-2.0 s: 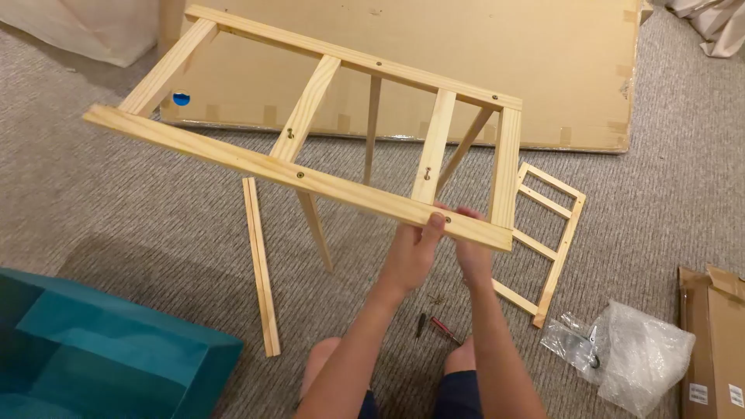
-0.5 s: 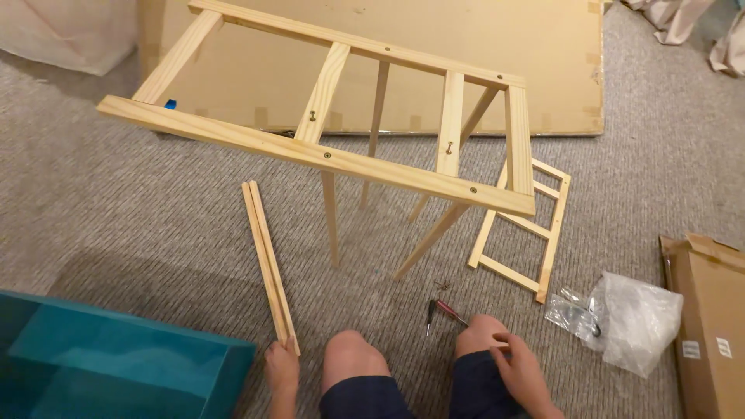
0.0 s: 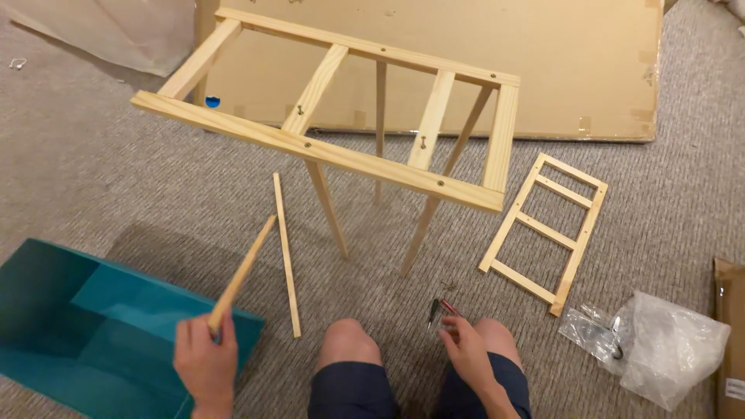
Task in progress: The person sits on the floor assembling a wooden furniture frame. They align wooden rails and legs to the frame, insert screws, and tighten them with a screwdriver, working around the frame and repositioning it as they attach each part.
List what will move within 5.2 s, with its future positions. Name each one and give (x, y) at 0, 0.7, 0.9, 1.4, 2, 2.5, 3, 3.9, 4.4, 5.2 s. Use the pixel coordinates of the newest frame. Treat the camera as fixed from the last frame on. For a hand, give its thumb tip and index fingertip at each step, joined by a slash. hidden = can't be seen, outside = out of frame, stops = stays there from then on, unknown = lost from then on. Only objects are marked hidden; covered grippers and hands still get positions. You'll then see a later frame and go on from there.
wooden rail stick: (242, 275) (346, 267) (371, 262) (452, 293) (487, 214) (419, 187) (412, 175) (431, 171) (428, 163) (432, 159)
left hand: (226, 311)/(212, 324) (349, 254)/(340, 240) (371, 250)/(364, 238) (430, 270)/(428, 239) (405, 139)/(403, 124) (407, 149)/(408, 140) (407, 149)/(408, 140) (411, 146)/(415, 137) stops
right hand: (442, 334)/(446, 322) (442, 313)/(437, 306) (425, 301)/(421, 291) (443, 295)/(441, 283) (483, 168)/(462, 176) (411, 175)/(404, 181) (393, 179)/(383, 176) (409, 170)/(397, 164) (407, 157)/(400, 168) (410, 151)/(405, 167)

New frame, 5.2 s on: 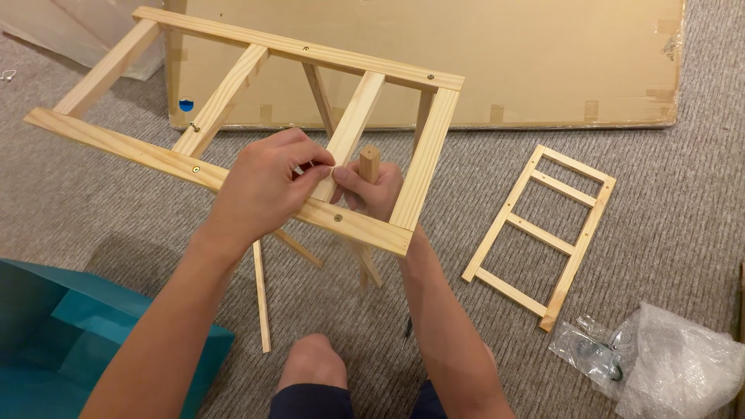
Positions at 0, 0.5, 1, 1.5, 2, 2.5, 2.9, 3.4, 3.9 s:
large wooden ladder frame with legs: (261, 121) (261, 121) (261, 121) (261, 121) (261, 121) (261, 121) (278, 120) (262, 122) (268, 124)
wooden rail stick: (368, 177) (372, 178) (371, 178) (373, 176) (374, 175) (392, 179) (428, 207) (527, 272) (471, 293)
left hand: (327, 169)/(328, 162) (324, 160)/(318, 158) (331, 168)/(315, 164) (328, 168)/(324, 163) (328, 163)/(322, 160) (327, 164)/(316, 151) (327, 163)/(306, 179) (297, 160)/(275, 173) (289, 173)/(270, 181)
right hand: (337, 170)/(337, 187) (339, 168)/(338, 184) (338, 168)/(338, 182) (339, 169)/(339, 185) (339, 167)/(339, 181) (360, 169)/(355, 184) (430, 171)/(422, 186) (620, 268)/(572, 271) (469, 289)/(477, 305)

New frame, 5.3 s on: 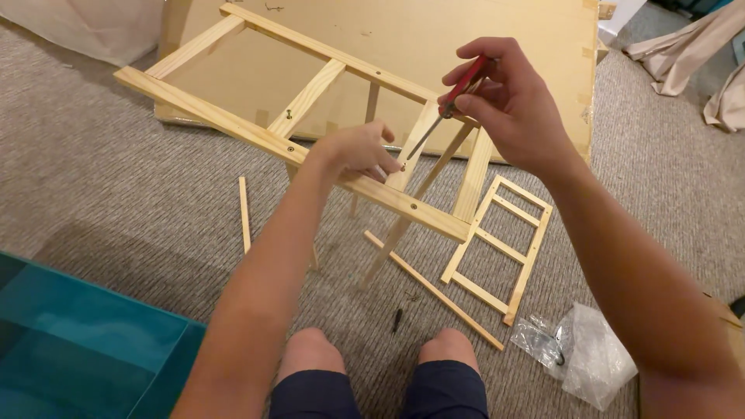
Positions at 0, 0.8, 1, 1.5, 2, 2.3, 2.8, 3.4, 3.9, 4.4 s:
large wooden ladder frame with legs: (332, 111) (326, 111) (327, 110) (328, 109) (328, 110) (328, 110) (327, 109) (332, 114) (346, 115) (351, 113)
red-handled screwdriver: (449, 105) (439, 106) (438, 107) (435, 110) (423, 110) (426, 115) (422, 108) (586, 131) (478, 357) hidden
left hand: (393, 168)/(388, 143) (399, 161)/(400, 167) (398, 161)/(399, 166) (401, 160)/(398, 165) (399, 160)/(399, 165) (400, 160)/(400, 165) (401, 159)/(400, 163) (397, 161)/(394, 165) (406, 166)/(398, 174) (402, 169)/(395, 176)
right hand: (460, 100)/(463, 57) (448, 98)/(450, 56) (450, 98)/(449, 59) (428, 107)/(439, 68) (417, 109)/(423, 91) (414, 116)/(426, 80) (403, 110)/(414, 83) (618, 153)/(627, 151) (475, 355)/(474, 344) (484, 339)/(488, 324)

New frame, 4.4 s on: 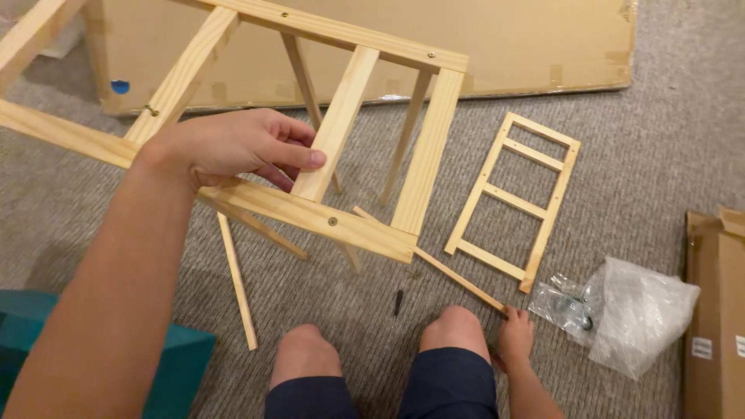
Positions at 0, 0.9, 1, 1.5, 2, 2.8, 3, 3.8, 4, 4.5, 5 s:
large wooden ladder frame with legs: (227, 93) (221, 98) (225, 96) (240, 92) (251, 80) (232, 84) (228, 83) (182, 76) (174, 87) (173, 92) (185, 93)
wooden rail stick: (435, 263) (367, 181) (346, 196) (327, 192) (308, 206) (278, 187) (274, 190) (262, 182) (253, 185) (249, 169) (260, 186)
metal screw: hidden hidden hidden (298, 161) (240, 148) (229, 135) (224, 136) (175, 84) (155, 77) (156, 73) (167, 83)
left hand: (323, 158)/(329, 163) (301, 157)/(308, 156) (300, 155)/(305, 154) (299, 157)/(306, 151) (249, 142)/(253, 128) (236, 128)/(231, 114) (235, 130)/(233, 113) (192, 87)/(197, 91) (188, 90)/(191, 93) (193, 95)/(194, 98) (190, 96)/(192, 98)
right hand: (503, 316)/(508, 299) (369, 202)/(369, 172) (329, 192)/(328, 170) (306, 189)/(312, 165) (293, 190)/(307, 166) (295, 178)/(300, 161) (290, 176)/(297, 158) (267, 133)/(272, 107) (259, 131)/(262, 110) stops

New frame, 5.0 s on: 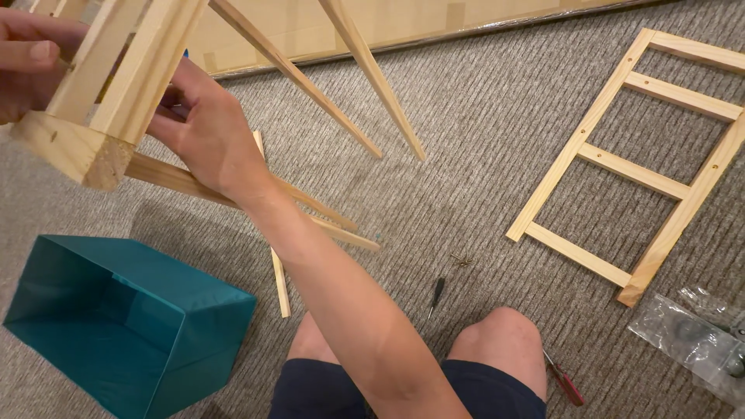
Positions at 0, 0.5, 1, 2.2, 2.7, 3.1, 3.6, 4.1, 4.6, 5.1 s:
large wooden ladder frame with legs: (99, 70) (106, 81) (114, 86) outside (23, 57) outside outside outside (8, 87) outside
wooden rail stick: (244, 163) (214, 158) (193, 162) (172, 233) (191, 228) (148, 243) (144, 251) (138, 252) (146, 238) (130, 239)
red-handled screwdriver: (563, 379) (563, 379) (563, 379) (563, 379) (563, 379) (563, 379) (508, 309) (313, 62) (50, 20) (28, 41)
metal screw: (66, 62) (90, 98) (134, 126) (93, 140) (93, 140) (93, 140) (93, 140) (93, 140) (93, 140) (51, 154)
left hand: (88, 73)/(127, 74) (94, 86)/(136, 77) (115, 126)/(161, 95) (60, 112)/(170, 172) (116, 98)/(166, 143) (78, 108)/(138, 176) (79, 119)/(142, 176) (88, 127)/(146, 183) (94, 130)/(179, 170) (73, 121)/(162, 161)
right hand: (129, 112)/(134, 77) (116, 147)/(123, 115) (142, 166)/(136, 137) (143, 171)/(132, 139) (171, 181)/(162, 138) (517, 335)/(528, 312) (544, 357)/(565, 351) (72, 117)/(45, 51) outside outside

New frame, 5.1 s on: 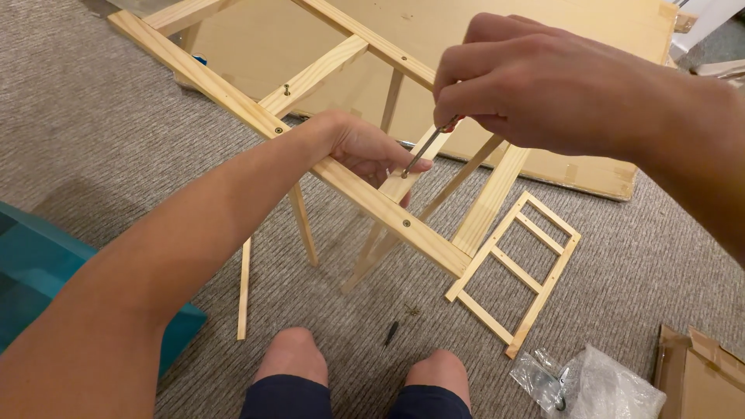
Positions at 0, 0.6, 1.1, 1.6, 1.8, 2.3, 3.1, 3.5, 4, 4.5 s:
wooden rail stick: (374, 235) (374, 235) (374, 235) (374, 236) (374, 236) (375, 237) (388, 242) (385, 243) (385, 241) (398, 224)
red-handled screwdriver: (443, 126) (435, 124) (431, 120) (433, 129) (433, 122) (436, 123) (519, 389) hidden hidden hidden
metal screw: (404, 175) (406, 176) (404, 175) (403, 176) (405, 175) (407, 176) (430, 182) stops
left hand: (430, 166)/(410, 193) (430, 169)/(409, 197) (431, 171)/(403, 205) (432, 170)/(405, 202) (432, 169)/(404, 202) (433, 170)/(409, 198) (449, 173)/(416, 198) (414, 147)/(378, 155) (297, 97)/(268, 113) (295, 108)/(264, 124)
right hand: (476, 121)/(450, 125) (442, 109)/(470, 95) (421, 136)/(424, 99) (452, 130)/(506, 112) (434, 127)/(429, 96) (443, 130)/(478, 104) (511, 363)/(518, 360) (493, 365)/(503, 372) (507, 192)/(481, 192) (508, 156)/(493, 157)

